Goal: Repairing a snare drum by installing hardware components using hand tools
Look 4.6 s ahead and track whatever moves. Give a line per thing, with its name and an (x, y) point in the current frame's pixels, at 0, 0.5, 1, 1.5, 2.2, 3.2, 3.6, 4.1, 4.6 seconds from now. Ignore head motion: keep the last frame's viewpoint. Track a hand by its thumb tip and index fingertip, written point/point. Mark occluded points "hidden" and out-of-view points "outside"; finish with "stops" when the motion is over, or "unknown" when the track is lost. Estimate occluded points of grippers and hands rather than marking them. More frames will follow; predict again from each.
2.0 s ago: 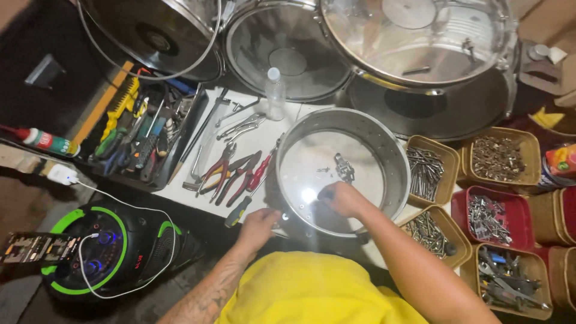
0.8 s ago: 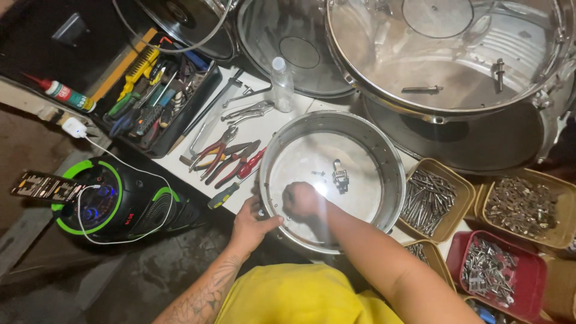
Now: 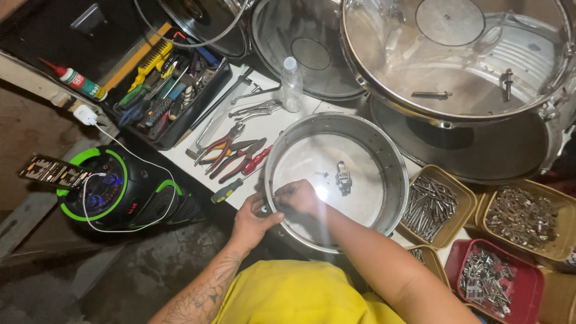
right hand: (277, 200)/(276, 195) (273, 203)/(272, 196) (295, 200)/(290, 197) (292, 220)/(293, 215) (282, 213)/(284, 207) (282, 214)/(285, 208) (286, 210)/(286, 205) (290, 207)/(292, 202) (306, 204)/(307, 204)

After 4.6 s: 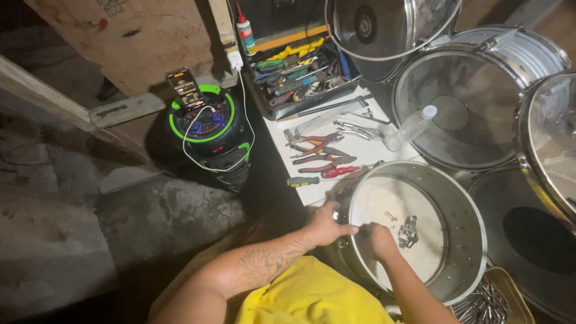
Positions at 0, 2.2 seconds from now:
chrome drum lug: (337, 214) (349, 235)
left hand: (358, 235)/(337, 208) (336, 232)/(348, 232)

